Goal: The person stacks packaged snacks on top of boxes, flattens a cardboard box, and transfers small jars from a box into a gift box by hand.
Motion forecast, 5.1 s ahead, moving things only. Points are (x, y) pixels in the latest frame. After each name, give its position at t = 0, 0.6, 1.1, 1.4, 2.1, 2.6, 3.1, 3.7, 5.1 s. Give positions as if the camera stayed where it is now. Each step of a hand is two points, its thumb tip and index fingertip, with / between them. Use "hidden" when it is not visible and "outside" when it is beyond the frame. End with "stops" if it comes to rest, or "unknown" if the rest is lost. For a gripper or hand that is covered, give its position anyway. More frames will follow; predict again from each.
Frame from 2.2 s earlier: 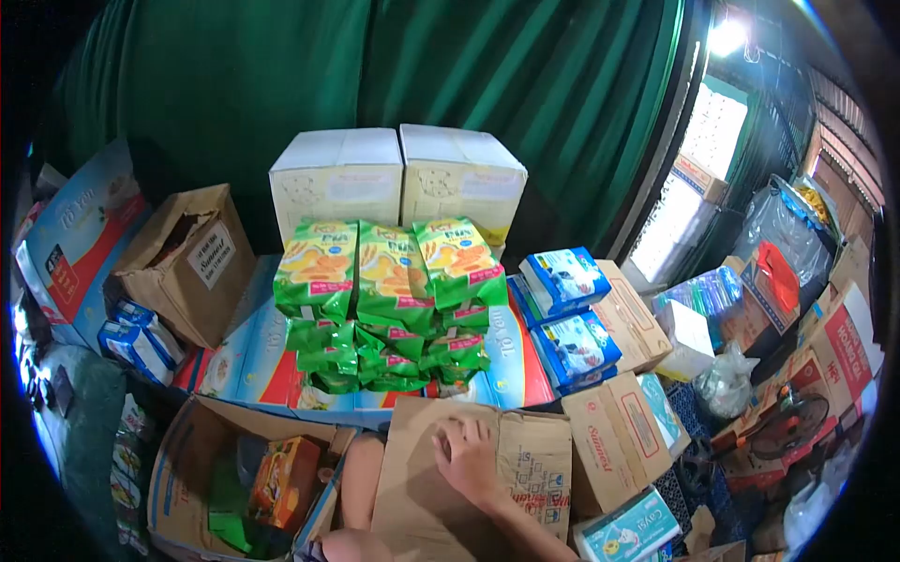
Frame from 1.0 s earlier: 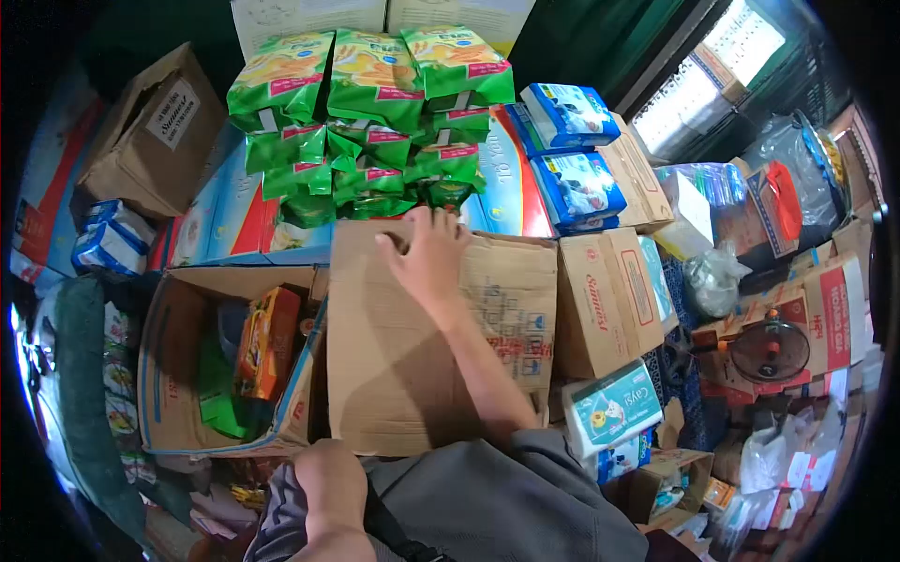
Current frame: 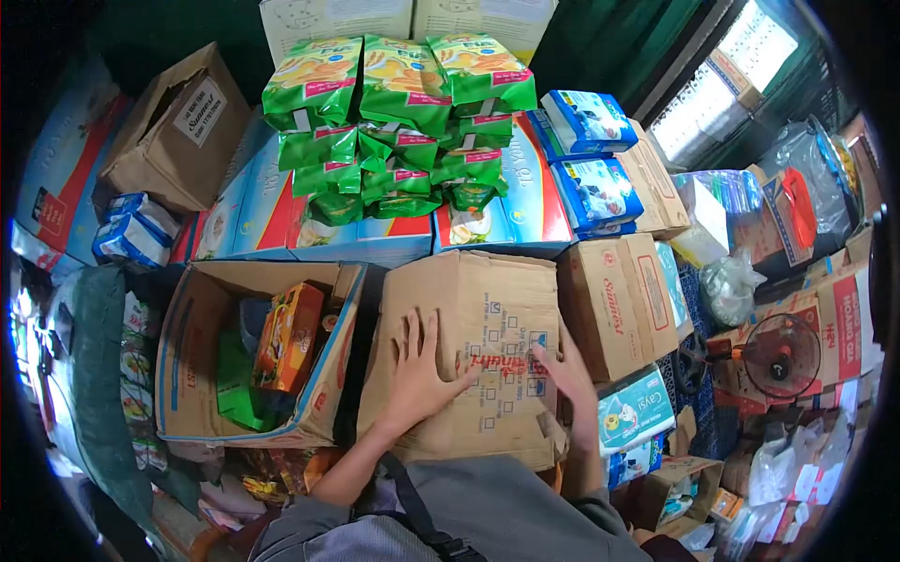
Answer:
flattened brown cardboard box: (468, 358) (460, 349) (450, 353) (441, 356) (457, 345) stops
orange gift box: (288, 337) (288, 337) (288, 337) (288, 337) (288, 339) (290, 341) (286, 339) (289, 332) (244, 296)
left hand: (473, 370)/(430, 311) (420, 334)/(396, 282) (418, 364)/(409, 317) (314, 337)/(313, 305) (299, 333)/(290, 305) (293, 318)/(288, 319) (282, 283)/(285, 293) (238, 280)/(238, 301) (217, 327)/(210, 266)
right hand: (538, 343)/(556, 310) (491, 336)/(517, 299) (483, 335)/(499, 292) (431, 314)/(427, 272) (311, 326)/(289, 299) (313, 329)/(305, 314) (295, 320)/(306, 295) (280, 303)/(299, 265) (268, 326)/(258, 249)

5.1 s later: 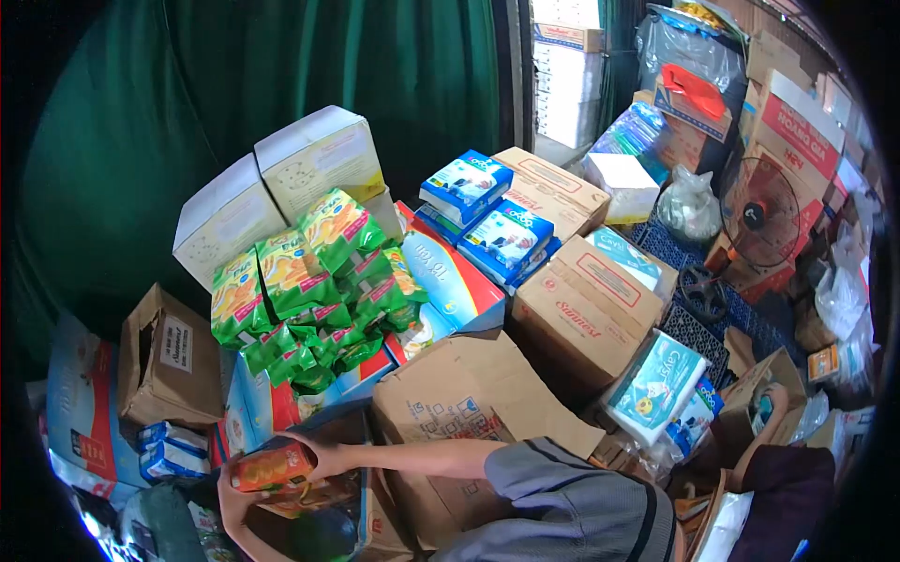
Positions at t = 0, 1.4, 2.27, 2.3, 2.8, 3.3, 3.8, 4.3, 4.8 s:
orange gift box: (278, 471) (593, 363) (575, 291) (575, 290) (575, 301) stops
left hand: (270, 501)/(244, 459) (554, 403)/(531, 385) (566, 380)/(578, 368) (565, 388)/(578, 375) (415, 454)/(426, 441) (420, 455)/(388, 434) (419, 458)/(397, 431) (147, 524)/(132, 522) (159, 539)/(140, 542)
right hand: (306, 485)/(271, 433) (645, 396)/(635, 387) (576, 323)/(555, 338) (576, 322)/(554, 338) (593, 337)/(574, 352) (604, 344)/(586, 349) (596, 339)/(585, 340) (547, 360)/(532, 356) (503, 380)/(497, 375)

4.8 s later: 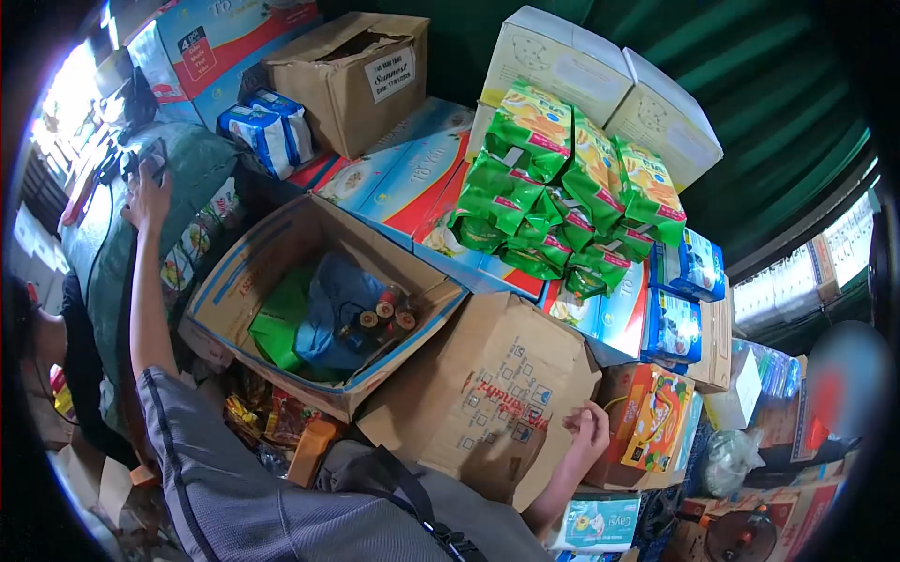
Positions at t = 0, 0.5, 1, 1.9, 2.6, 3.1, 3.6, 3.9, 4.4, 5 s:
small jar with red label: hidden hidden hidden (386, 303) (412, 298) (442, 294) (539, 384) (543, 411) (535, 395) (575, 404)
small jar with blue label: hidden hidden hidden (369, 324) hidden hidden (514, 404) (502, 400) (487, 394) (540, 420)
left hand: (164, 176)/(143, 161) (272, 228)/(276, 201) (356, 316)/(364, 300) (365, 332)/(378, 316) (355, 351)/(356, 336) (388, 274)/(385, 280) (515, 389)/(529, 386) (508, 395)/(500, 378) (487, 389)/(490, 376) (518, 427)/(527, 387)
right hand: (589, 412)/(588, 404) (475, 351)/(475, 337) (384, 313)/(382, 297) (386, 316)/(390, 303) (369, 307)/(375, 305) (447, 273)/(448, 276) (558, 386)/(545, 374) (550, 413)/(552, 402) (523, 408)/(544, 395) (561, 410)/(581, 407)

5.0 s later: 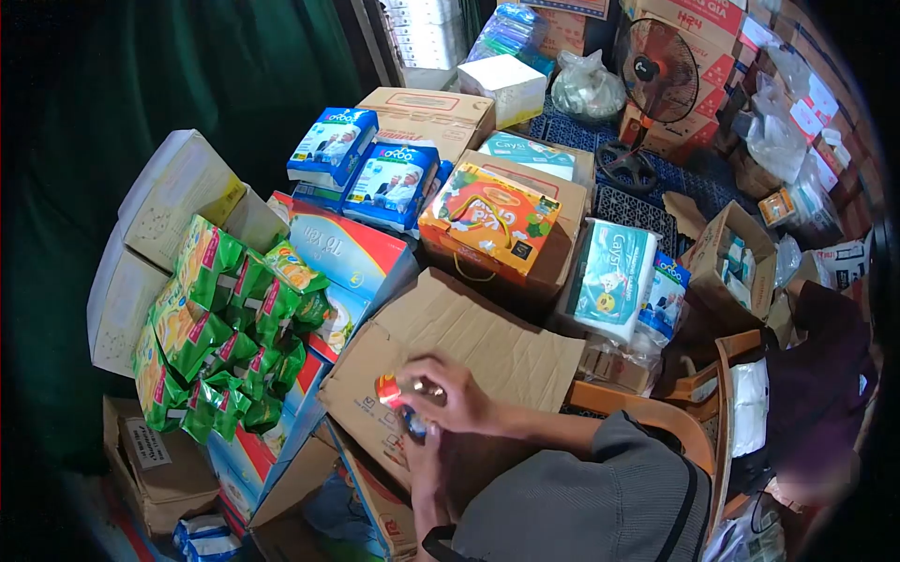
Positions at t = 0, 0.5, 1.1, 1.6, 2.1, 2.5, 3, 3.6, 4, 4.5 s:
flattened brown cardboard box: (450, 379) (450, 379) (450, 379) (450, 379) (450, 379) (450, 379) (450, 379) (443, 402) stops
small jar with red label: (395, 389) (564, 237) (559, 225) (557, 219) (561, 220) (558, 213) stops
small jar with blue label: (415, 420) (562, 272) (554, 247) (556, 243) (553, 245) (556, 239) stops
left hand: (436, 424)/(403, 397) (474, 395)/(472, 374) (475, 371)/(478, 357) (441, 366)/(431, 347) (444, 368)/(422, 346) (444, 370)/(418, 347) (445, 370)/(422, 346) (410, 455)/(369, 447) (419, 451)/(368, 446) (420, 447)/(373, 439)
right hand: (407, 397)/(406, 376) (567, 234)/(574, 225) (560, 202)/(570, 204) (558, 199)/(559, 199) (564, 212)/(570, 203) (552, 242)/(574, 214) (546, 254)/(565, 221) (458, 363)/(466, 341) (445, 386)/(445, 349) (449, 376)/(439, 362)

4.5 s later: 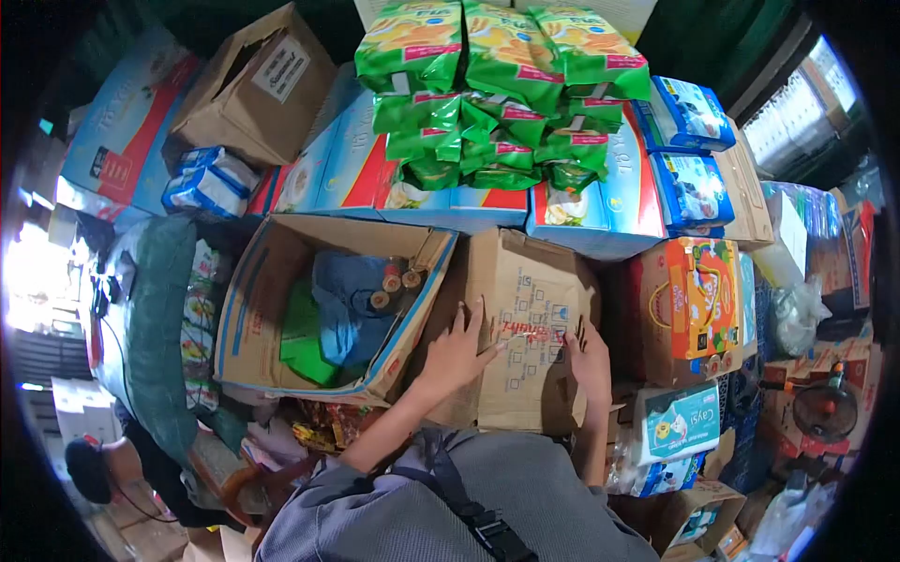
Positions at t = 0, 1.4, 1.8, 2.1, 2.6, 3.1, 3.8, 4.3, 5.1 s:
small jar with red label: hidden hidden (370, 254) (483, 282) (546, 342) (705, 379) (704, 372) stops
small jar with blue label: hidden hidden (350, 252) (459, 304) (490, 362) (488, 342) (500, 344) (490, 340) (739, 350)
left hand: (496, 348)/(477, 298) (397, 294)/(405, 276) (363, 272)/(363, 248) (463, 302)/(471, 265) (500, 346)/(514, 309) (497, 323)/(502, 312) (504, 331)/(507, 318) (494, 313)/(502, 304) (510, 319)/(525, 319)
right hand: (569, 336)/(575, 319) (560, 338)/(586, 319) (559, 338)/(585, 318) (498, 330)/(524, 286) (535, 362)/(557, 333) (687, 373)/(705, 379) (690, 376)/(714, 386) (490, 363)/(501, 323) (730, 341)/(746, 353)

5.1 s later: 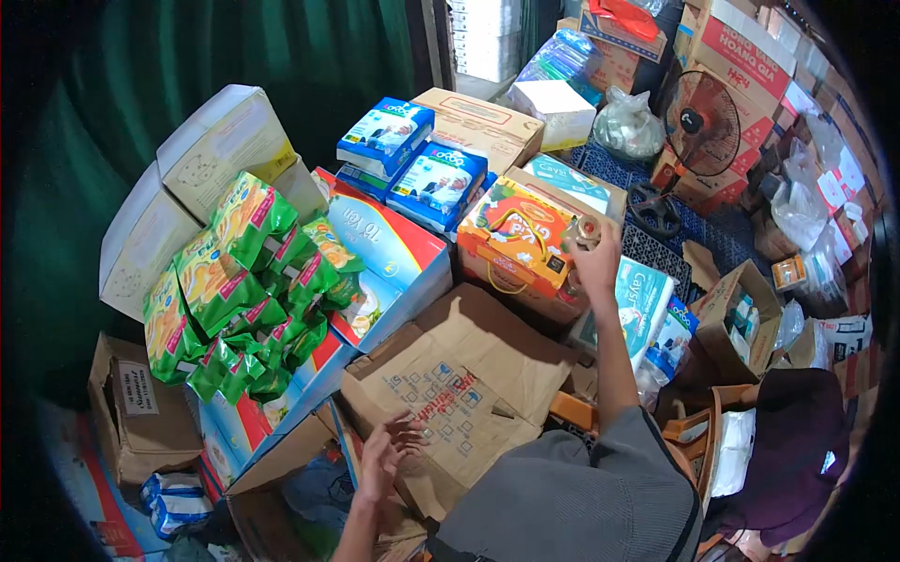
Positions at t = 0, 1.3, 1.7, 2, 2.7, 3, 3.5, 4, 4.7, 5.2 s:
small jar with blue label: hidden hidden hidden hidden hidden (329, 465) (363, 466) (495, 340) (570, 244) (566, 243)
small jar with red label: hidden hidden hidden hidden hidden hidden (360, 488) (429, 443) (447, 435) (463, 414)
left hand: (384, 430)/(406, 412) (338, 464)/(334, 453) (354, 444)/(334, 429) (350, 437)/(332, 426) (346, 453)/(337, 442) (345, 468)/(325, 458) (384, 478)/(356, 461) (409, 437)/(415, 429) (455, 436)/(435, 409) (477, 430)/(448, 394)
right hand: (568, 238)/(592, 226) (384, 500)/(354, 482) (410, 514)/(367, 507) (402, 512)/(366, 509) (409, 512)/(372, 512) (402, 501)/(372, 494) (389, 489)/(357, 455) (483, 380)/(482, 343) (556, 255)/(578, 232) (487, 399)/(477, 379)

